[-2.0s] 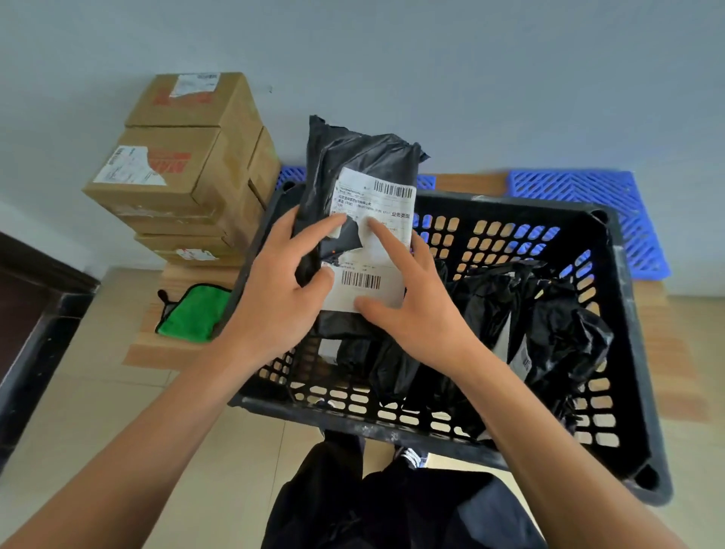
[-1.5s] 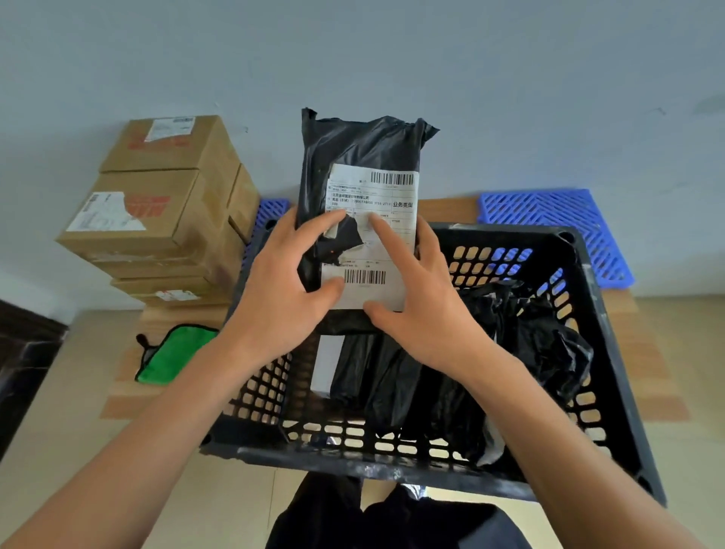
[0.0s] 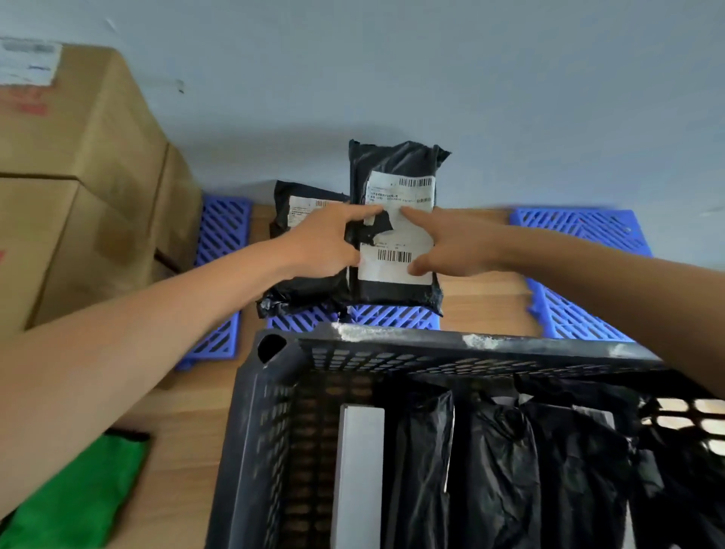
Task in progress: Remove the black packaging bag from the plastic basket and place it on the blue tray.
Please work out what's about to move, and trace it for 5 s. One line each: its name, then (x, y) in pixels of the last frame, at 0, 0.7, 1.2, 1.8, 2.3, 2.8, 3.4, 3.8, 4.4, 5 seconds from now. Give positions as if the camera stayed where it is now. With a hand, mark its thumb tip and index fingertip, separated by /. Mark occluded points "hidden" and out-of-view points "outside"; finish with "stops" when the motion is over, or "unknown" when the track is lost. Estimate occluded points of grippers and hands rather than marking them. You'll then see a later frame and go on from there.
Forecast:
black mailer bag with a hole in its label: (394, 226) (391, 246) (390, 251) (400, 255) stops
torn black mailer bag with green showing: (421, 470) (421, 470) (421, 470) (421, 470) (421, 470) (421, 470) (400, 469) (389, 471) (429, 505) outside
left hand: (359, 260)/(379, 205) (356, 277)/(381, 227) (369, 277)/(376, 230) (384, 231)/(391, 210) (484, 479)/(497, 422) (447, 529)/(435, 441) (444, 543)/(431, 435) (415, 538)/(412, 433) outside/(436, 516) outside
right hand: (406, 266)/(402, 202) (408, 277)/(403, 229) (416, 290)/(399, 232) (411, 237)/(395, 205) (537, 479)/(509, 416) outside/(497, 464) (484, 543)/(484, 446) (480, 543)/(480, 443) outside/(492, 483) outside

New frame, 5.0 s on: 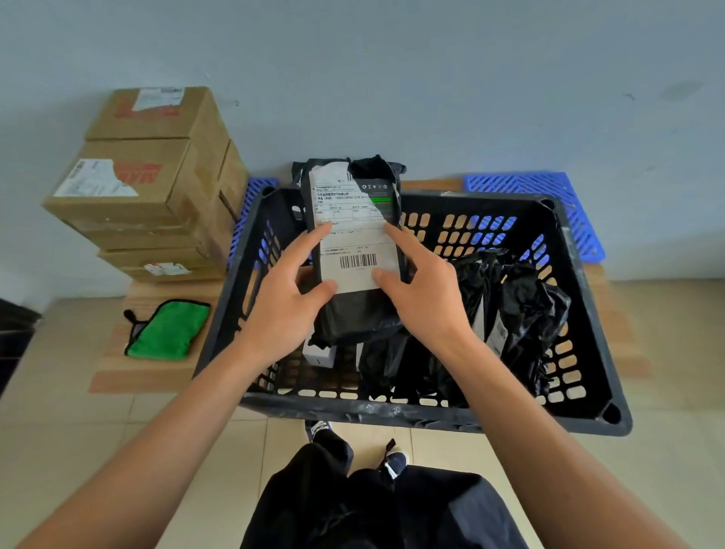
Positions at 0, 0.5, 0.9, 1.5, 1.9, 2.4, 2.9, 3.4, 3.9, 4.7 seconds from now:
torn black mailer bag with green showing: (352, 249) (367, 234) (348, 184) (279, 99) (297, 106) (311, 167) (313, 184) (313, 184) (310, 169) (310, 169)
left hand: (334, 283)/(330, 224) (348, 265)/(348, 206) (325, 211)/(326, 149) (254, 114)/(250, 65) (276, 110)/(277, 77) (298, 177)/(302, 153) (301, 191)/(301, 171) (302, 191)/(303, 172) (267, 146)/(276, 145) (363, 261)/(374, 251)
right hand: (380, 271)/(391, 224) (394, 258)/(405, 219) (367, 209)/(380, 172) (292, 110)/(305, 84) (319, 110)/(312, 95) (323, 173)/(323, 158) (338, 191)/(321, 185) (344, 190)/(322, 187) (307, 149)/(297, 144) (406, 275)/(411, 259)

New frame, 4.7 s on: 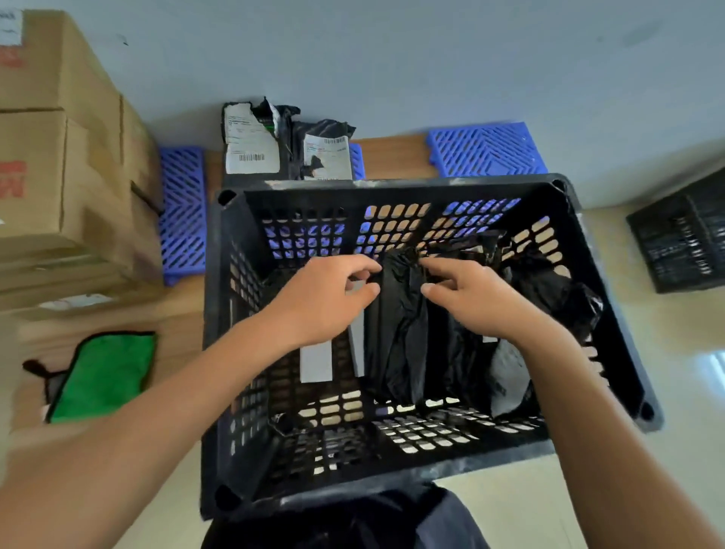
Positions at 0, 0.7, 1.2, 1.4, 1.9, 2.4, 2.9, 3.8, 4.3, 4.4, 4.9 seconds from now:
flat rectangular black mailer bag: (399, 326) (383, 318) (370, 318) (368, 318) (364, 290) (386, 301) (427, 296) (385, 83) (327, 33) (323, 49) (322, 130)
left hand: (376, 283)/(381, 263) (401, 332)/(387, 282) (385, 336)/(369, 263) (376, 335)/(380, 262) (357, 312)/(348, 232) (386, 331)/(404, 286) (435, 338)/(451, 284) (362, 119)/(376, 36) (304, 56)/outside (301, 78)/(308, 8) (311, 148)/(309, 101)
right hand: (422, 288)/(418, 262) (432, 333)/(410, 305) (428, 345)/(394, 302) (428, 343)/(398, 300) (412, 323)/(412, 266) (432, 338)/(433, 275) (482, 350)/(489, 277) (426, 127)/(439, 39) (364, 55)/outside (359, 68)/(352, 13) (339, 155)/(337, 114)

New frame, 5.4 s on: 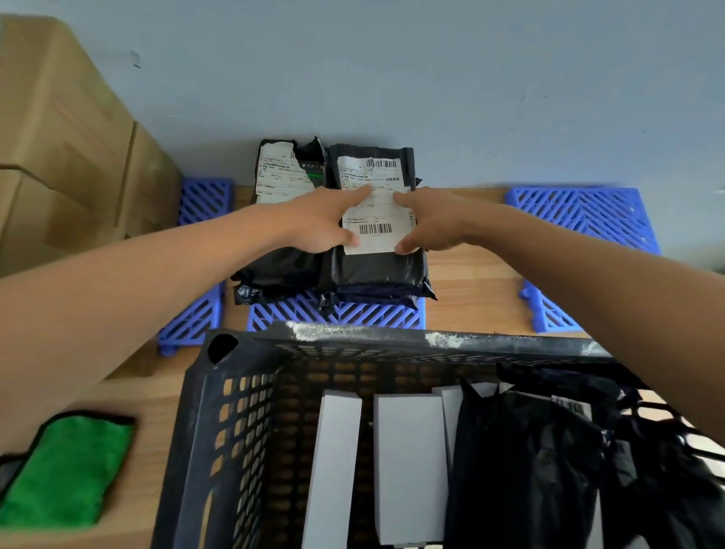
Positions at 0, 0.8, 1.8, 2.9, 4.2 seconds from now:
flat rectangular black mailer bag: (375, 218) (378, 233) stops
black mailer bag with a knotted corner: (668, 498) (668, 498) (668, 498) outside outside
left hand: (359, 238)/(369, 181) (347, 203)/(345, 184) outside outside unknown
right hand: (394, 245)/(395, 198) (398, 212)/(396, 179) outside/(607, 511) outside unknown

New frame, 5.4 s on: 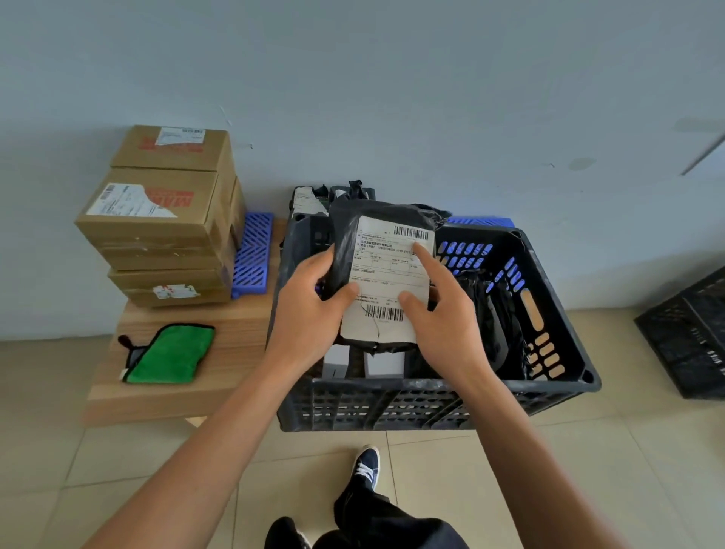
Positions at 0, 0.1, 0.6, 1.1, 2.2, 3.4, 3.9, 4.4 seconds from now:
black mailer bag with a knotted corner: (383, 272) (386, 257) (408, 167) (358, 139) (310, 205) (317, 198) stops
left hand: (357, 282)/(350, 240) (358, 267)/(346, 223) (395, 195)/(393, 164) (347, 165)/(340, 134) (309, 227)/(303, 209) (365, 195)/(368, 185) (449, 302)/(443, 294) (470, 336)/(453, 316)
right hand: (406, 292)/(418, 241) (409, 277)/(421, 227) (422, 192)/(425, 159) (371, 166)/(368, 129) (342, 212)/(317, 212) (399, 210)/(383, 199) (489, 313)/(474, 304) (490, 331)/(459, 309)

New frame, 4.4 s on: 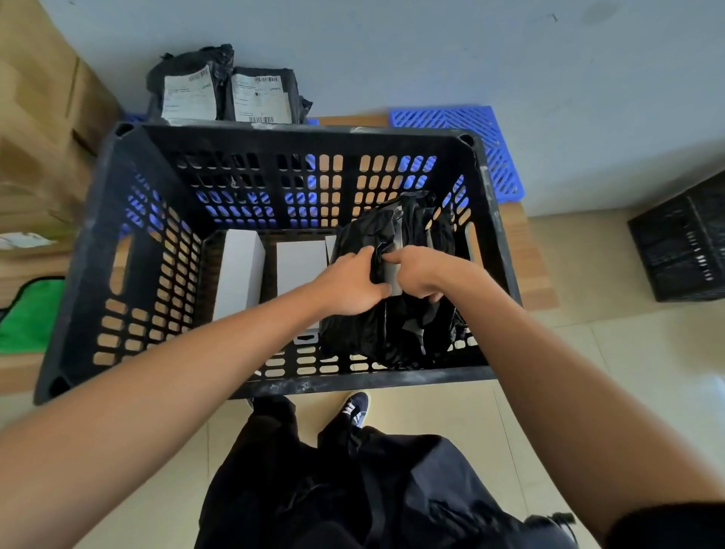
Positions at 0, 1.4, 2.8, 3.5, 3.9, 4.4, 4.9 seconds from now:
wrinkled black mailer bag with a creased label: (365, 285) (309, 272) (264, 113) (245, 20) (266, 100) (266, 109) (267, 114)
left hand: (390, 288)/(377, 258) (307, 285)/(298, 226) (234, 138)/(222, 68) (207, 20)/outside (238, 100)/(244, 69) (228, 93)/(230, 64) (230, 108)/(249, 102)
right hand: (417, 282)/(384, 249) (357, 274)/(336, 242) (297, 125)/(297, 72) (261, 20)/outside (277, 85)/(271, 67) (298, 102)/(266, 91) (295, 108)/(265, 97)

